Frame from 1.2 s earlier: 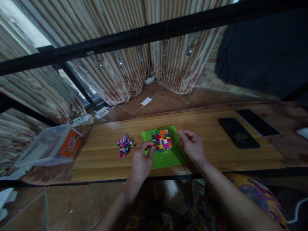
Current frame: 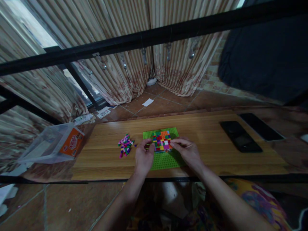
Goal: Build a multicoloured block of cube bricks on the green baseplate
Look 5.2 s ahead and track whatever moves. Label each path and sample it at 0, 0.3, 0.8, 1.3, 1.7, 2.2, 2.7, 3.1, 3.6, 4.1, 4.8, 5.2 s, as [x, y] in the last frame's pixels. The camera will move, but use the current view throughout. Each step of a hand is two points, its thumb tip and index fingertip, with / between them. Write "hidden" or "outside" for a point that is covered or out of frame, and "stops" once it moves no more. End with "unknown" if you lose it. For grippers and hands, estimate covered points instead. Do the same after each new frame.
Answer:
small dark red brick: hidden hidden hidden hidden hidden hidden [125, 151] [156, 159] [159, 161] [133, 149] [158, 159] [171, 144]
left hand: [153, 144]/[153, 141] [155, 143]/[154, 140] [156, 143]/[154, 141] [147, 145]/[148, 144] [117, 154]/[117, 153] [123, 157]/[126, 154] [128, 154]/[130, 155] [158, 161]/[159, 163] [157, 162]/[158, 164] [125, 163]/[123, 161] [158, 162]/[158, 154] [149, 150]/[149, 146]
right hand: [171, 143]/[171, 142] [169, 143]/[169, 142] [167, 142]/[171, 140] [180, 137]/[180, 140] [181, 143]/[181, 144] [177, 143]/[178, 144] [175, 143]/[175, 144] [158, 159]/[158, 160] [161, 163]/[161, 165] [136, 153]/[132, 153] [160, 161]/[157, 160] [172, 144]/[172, 142]

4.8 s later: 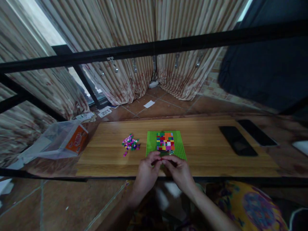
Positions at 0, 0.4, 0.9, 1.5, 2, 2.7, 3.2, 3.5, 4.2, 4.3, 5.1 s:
small dark red brick: [161, 158] [174, 144] [173, 144] [171, 143] hidden hidden hidden hidden hidden hidden hidden
small purple brick: hidden hidden hidden hidden hidden hidden [137, 147] [134, 150] [158, 147] [157, 146] [156, 145]
left hand: [161, 161]/[161, 154] [153, 150]/[153, 146] [154, 143]/[155, 140] [159, 142]/[158, 139] [142, 150]/[143, 148] [125, 155]/[128, 155] stops
right hand: [164, 160]/[161, 159] [175, 145]/[175, 143] [174, 145]/[174, 143] [172, 144]/[173, 144] [174, 146]/[176, 145] [134, 152]/[131, 151] [138, 150]/[138, 149] [135, 152]/[135, 154] [158, 150]/[156, 149] [158, 148]/[156, 148] [157, 146]/[155, 150]

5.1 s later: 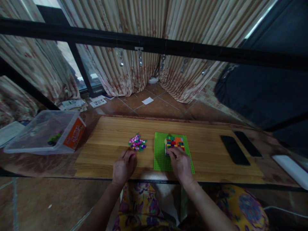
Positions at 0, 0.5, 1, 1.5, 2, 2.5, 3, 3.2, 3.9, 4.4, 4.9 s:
small magenta brick: hidden hidden [167, 170] [169, 168] [170, 152] [169, 151] [168, 152] [168, 151] [166, 163] [166, 160] [168, 152]
left hand: [134, 156]/[134, 155] [139, 158]/[140, 158] [168, 167]/[167, 170] [170, 165]/[169, 171] [166, 160]/[164, 152] [169, 162]/[169, 151] [169, 163]/[169, 151] [169, 163]/[169, 152] [168, 158]/[166, 155] [168, 158]/[166, 155] [169, 163]/[169, 152]
right hand: [170, 150]/[166, 153] [174, 157]/[169, 153] [170, 170]/[164, 166] [173, 171]/[169, 167] [176, 154]/[173, 152] [173, 151]/[170, 150] [173, 155]/[168, 151] [173, 156]/[168, 151] [170, 168]/[166, 163] [170, 165]/[166, 163] [171, 153]/[168, 151]

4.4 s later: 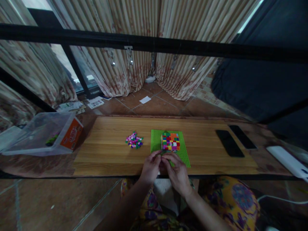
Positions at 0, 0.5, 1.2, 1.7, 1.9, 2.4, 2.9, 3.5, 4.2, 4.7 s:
small magenta brick: [161, 156] [163, 148] [163, 147] hidden hidden hidden hidden hidden hidden hidden
left hand: [163, 153]/[162, 151] [164, 158]/[165, 148] [163, 158]/[164, 147] [163, 158]/[165, 147] [163, 158]/[164, 147] [139, 153]/[139, 145] [129, 147]/[132, 144] [128, 149]/[131, 144] [130, 148]/[130, 142] [138, 157]/[136, 145]
right hand: [165, 159]/[161, 158] [166, 149]/[163, 147] [167, 152]/[162, 148] [167, 153]/[162, 148] [167, 153]/[162, 148] [161, 159]/[156, 154] [135, 146]/[131, 146] [133, 144]/[129, 143] [140, 154]/[136, 154] [142, 152]/[140, 152]

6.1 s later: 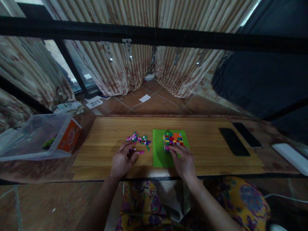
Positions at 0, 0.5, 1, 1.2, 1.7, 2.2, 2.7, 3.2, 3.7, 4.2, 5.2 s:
small pink brick: hidden hidden hidden hidden hidden [144, 154] [172, 147] [171, 146] [171, 146] hidden hidden
left hand: [137, 153]/[135, 146] [137, 153]/[135, 145] [137, 153]/[136, 146] [137, 153]/[136, 145] [128, 154]/[133, 144] [132, 152]/[134, 146] [133, 151]/[133, 146] [133, 151]/[134, 146] [133, 151]/[133, 146] [133, 151]/[134, 146] [129, 152]/[132, 145]
right hand: [171, 150]/[167, 148] [173, 150]/[169, 148] [171, 149]/[167, 150] [171, 149]/[167, 149] [144, 157]/[141, 155] [146, 156]/[142, 156] [176, 147]/[173, 147] [172, 145]/[172, 145] [174, 149]/[170, 146] [177, 149]/[172, 144] [135, 152]/[133, 154]

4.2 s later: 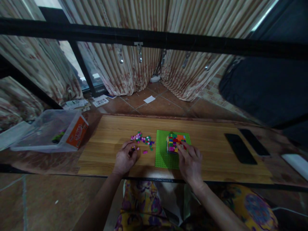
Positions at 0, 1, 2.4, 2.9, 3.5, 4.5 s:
small light pink brick: [138, 148] [137, 150] [175, 150] [175, 149] hidden hidden
right hand: [181, 151]/[176, 146] [139, 151]/[137, 153] [177, 152]/[173, 150] [177, 153]/[172, 151] [159, 148]/[153, 147] [143, 142]/[140, 144]

